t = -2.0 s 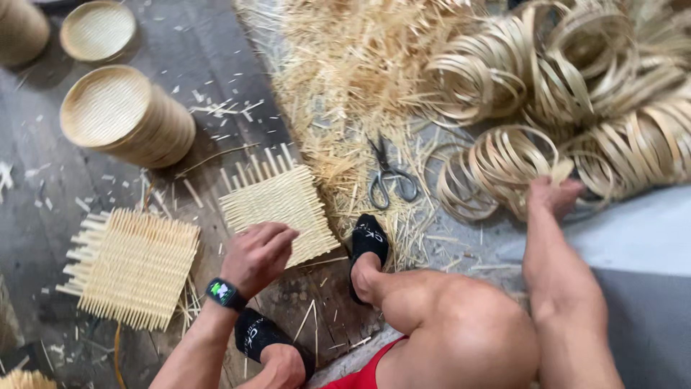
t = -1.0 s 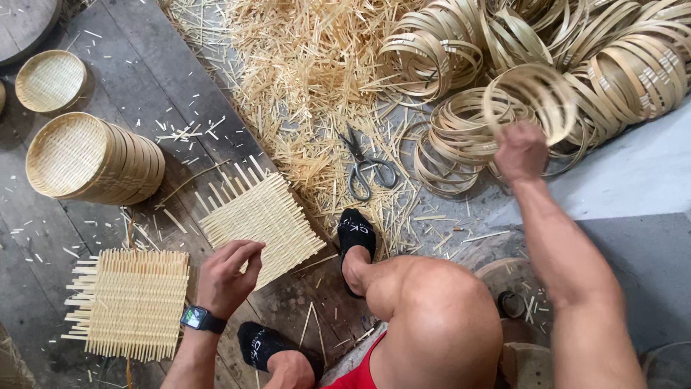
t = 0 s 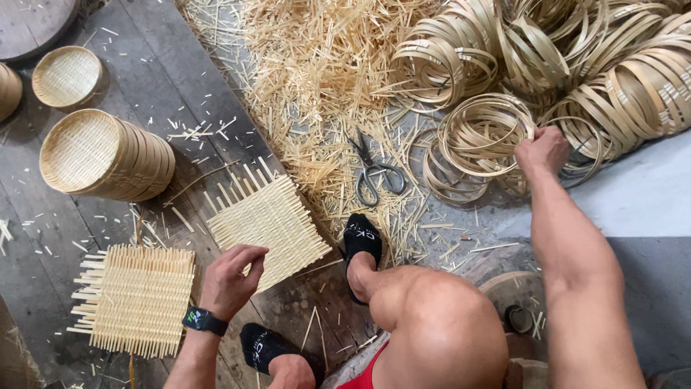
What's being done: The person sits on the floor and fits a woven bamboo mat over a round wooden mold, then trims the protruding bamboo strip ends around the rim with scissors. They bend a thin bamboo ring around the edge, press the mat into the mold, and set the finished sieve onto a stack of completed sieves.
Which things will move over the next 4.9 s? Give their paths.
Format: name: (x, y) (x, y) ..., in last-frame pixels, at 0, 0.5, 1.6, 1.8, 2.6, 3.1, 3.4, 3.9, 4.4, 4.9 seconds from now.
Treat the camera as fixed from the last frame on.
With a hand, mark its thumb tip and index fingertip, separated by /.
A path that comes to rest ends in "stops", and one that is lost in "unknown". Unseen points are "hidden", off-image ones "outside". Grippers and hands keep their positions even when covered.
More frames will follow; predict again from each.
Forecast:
thin bamboo ring: (492, 130) (434, 140) (294, 283) (281, 271) (229, 224) (229, 213) (259, 228) (260, 228) (253, 229) (253, 227)
left hand: (262, 257)/(266, 250) (311, 187)/(318, 177) (197, 233)/(229, 262) (168, 228)/(199, 226) (171, 212)/(184, 230) (175, 230)/(188, 228) (222, 238)/(216, 235) (230, 242)/(223, 240) (223, 241)/(218, 240) (226, 239)/(216, 235)
right hand: (527, 135)/(532, 130) (453, 154)/(455, 159) (228, 269)/(238, 257) (250, 197)/(240, 178) (262, 168)/(271, 192) (260, 182)/(263, 186) (281, 200)/(283, 194) (282, 205)/(284, 198) (275, 205)/(277, 197) (268, 208)/(267, 193)

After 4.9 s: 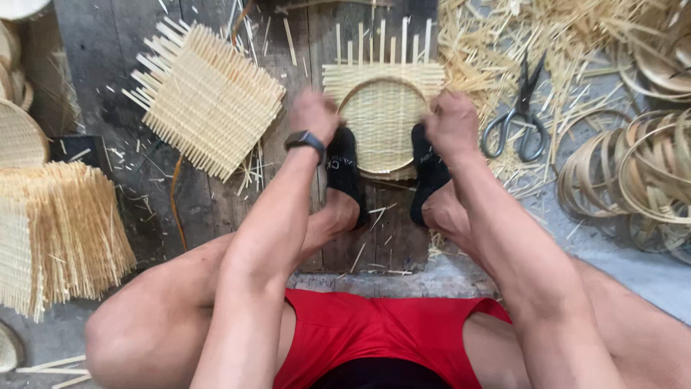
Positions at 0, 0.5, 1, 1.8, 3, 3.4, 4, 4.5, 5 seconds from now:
woven bamboo mat: (383, 119) (397, 109) (397, 117) (382, 131) (378, 124) (380, 132) (399, 115) (397, 120) (396, 125)
round wooden mold: hidden hidden hidden hidden (382, 120) (386, 127) (406, 111) (402, 116) (401, 121)
metal scissors: (520, 112) (520, 112) (520, 112) (520, 112) (517, 133) (483, 172) (508, 121) (453, 124) (463, 115)
left hand: (343, 118)/(332, 106) (381, 69)/(383, 62) (379, 89)/(379, 77) (386, 89)/(384, 76) (406, 133)/(392, 93) (399, 154)/(394, 100) (417, 138)/(421, 94) (417, 139)/(418, 99) (402, 154)/(424, 117)
right hand: (417, 116)/(427, 96) (354, 169)/(357, 118) (358, 177)/(356, 130) (425, 54)/(414, 51) (513, 159)/(524, 149) (493, 179)/(491, 179) (493, 135)/(509, 141) (469, 130)/(490, 125) (486, 118)/(502, 122)

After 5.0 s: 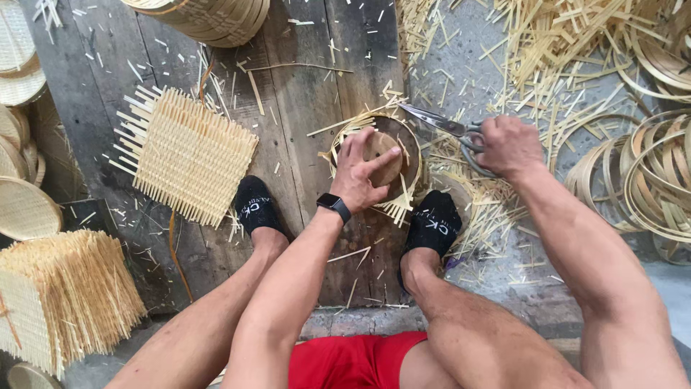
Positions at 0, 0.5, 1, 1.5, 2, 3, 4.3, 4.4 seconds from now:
woven bamboo mat: (378, 157) (366, 156) (367, 162) (365, 163) (362, 168) hidden hidden hidden
round wooden mold: (378, 158) (367, 159) (367, 162) (367, 164) (364, 171) (366, 164) (366, 170) (367, 171)
metal scissors: (456, 131) (447, 133) (441, 142) (420, 137) (414, 141) (432, 138) (428, 143) (419, 141)
left hand: (385, 189)/(400, 153) (397, 184)/(366, 135) (394, 183)/(371, 138) (387, 193)/(387, 146) (363, 208)/(392, 169) (384, 191)/(378, 143) (362, 201)/(387, 161) (360, 204)/(390, 166)
right hand: (475, 138)/(494, 140) (469, 137)/(484, 135) (456, 147)/(467, 140) (447, 152)/(461, 134) (438, 146)/(458, 140) (452, 139)/(473, 139) (448, 153)/(464, 139) (438, 158)/(463, 140)

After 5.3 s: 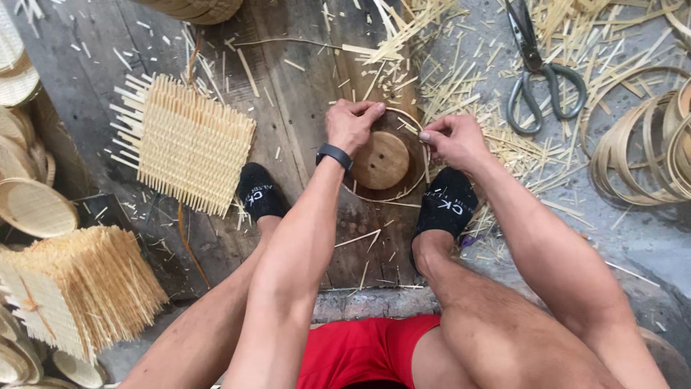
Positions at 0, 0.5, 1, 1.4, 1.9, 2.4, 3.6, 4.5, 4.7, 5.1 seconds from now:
woven bamboo mat: hidden hidden hidden hidden (391, 130) (345, 129) outside hidden hidden hidden
thin bamboo ring: (382, 153) (381, 155) (383, 153) (381, 143) (393, 131) (345, 129) outside hidden hidden hidden
round wooden mold: (381, 157) (381, 156) (382, 153) (379, 142) (406, 142) (472, 162) (426, 163) (369, 132) (383, 139) (356, 125)
woven bamboo mat: (194, 145) (194, 145) (194, 145) (194, 145) (194, 145) (194, 145) (194, 145) (172, 127) (173, 127) (180, 141)
left hand: (386, 102)/(374, 99) (337, 131)/(330, 129) (342, 153)/(342, 152) (362, 171)/(367, 170) (377, 164)/(371, 139) (301, 112)/(284, 105) outside (240, 148)/(205, 122) (231, 153)/(224, 150) (227, 154)/(236, 161)
right hand: (421, 135)/(424, 138) (422, 152)/(427, 152) (426, 145)/(427, 147) (420, 159)/(419, 158) (390, 163)/(418, 119) (530, 175)/(482, 138) (459, 156)/(437, 149) (430, 124)/(408, 127) (427, 144)/(426, 126) (423, 120)/(412, 123)

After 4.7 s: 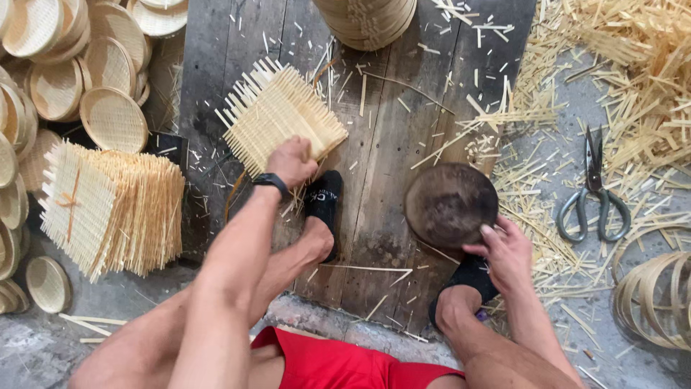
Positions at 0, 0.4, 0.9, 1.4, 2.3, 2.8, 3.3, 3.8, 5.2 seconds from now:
round wooden mold: (451, 205) (429, 184) hidden hidden hidden hidden hidden hidden hidden
woven bamboo mat: (285, 121) (331, 139) (431, 189) (431, 188) (433, 192) (426, 191) stops
thin bamboo ring: hidden hidden hidden hidden hidden hidden outside (567, 278) (432, 195)
left hand: (311, 161)/(305, 156) (344, 163)/(347, 171) (389, 185)/(368, 163) (394, 182)/(381, 169) (411, 228)/(432, 187) (406, 243)/(434, 210) (424, 229)/(436, 190) (499, 197)/(508, 217) (383, 166)/(382, 163)
right hand: (485, 225)/(485, 210) (491, 204)/(477, 203) (477, 205)/(478, 203) (540, 129)/(540, 127) (471, 209)/(475, 203) (523, 225)/(533, 220) outside outside/(661, 263) (492, 198)/(495, 194)

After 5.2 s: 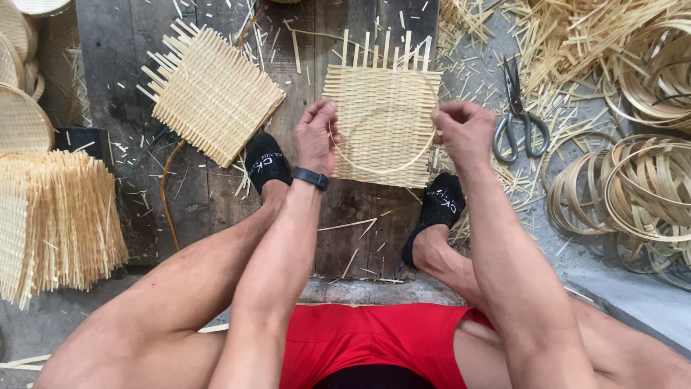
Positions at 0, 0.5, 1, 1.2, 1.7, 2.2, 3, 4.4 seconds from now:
woven bamboo mat: (381, 124) (381, 124) (381, 124) (381, 124) (381, 124) (391, 109) (378, 119) (389, 122)
thin bamboo ring: (383, 121) (376, 129) (373, 131) (374, 129) (375, 128) (383, 121) (378, 121) hidden
left hand: (332, 101)/(331, 100) (337, 118)/(331, 113) (332, 119)/(326, 113) (334, 118)/(328, 112) (332, 119)/(329, 112) (379, 78)/(380, 72) (380, 73)/(378, 79) (415, 149)/(389, 98)
right hand: (436, 111)/(438, 108) (421, 124)/(426, 119) (415, 124)/(420, 119) (415, 120)/(419, 116) (407, 128)/(425, 101) (360, 155)/(353, 119) (385, 76)/(387, 73) (498, 146)/(523, 132)

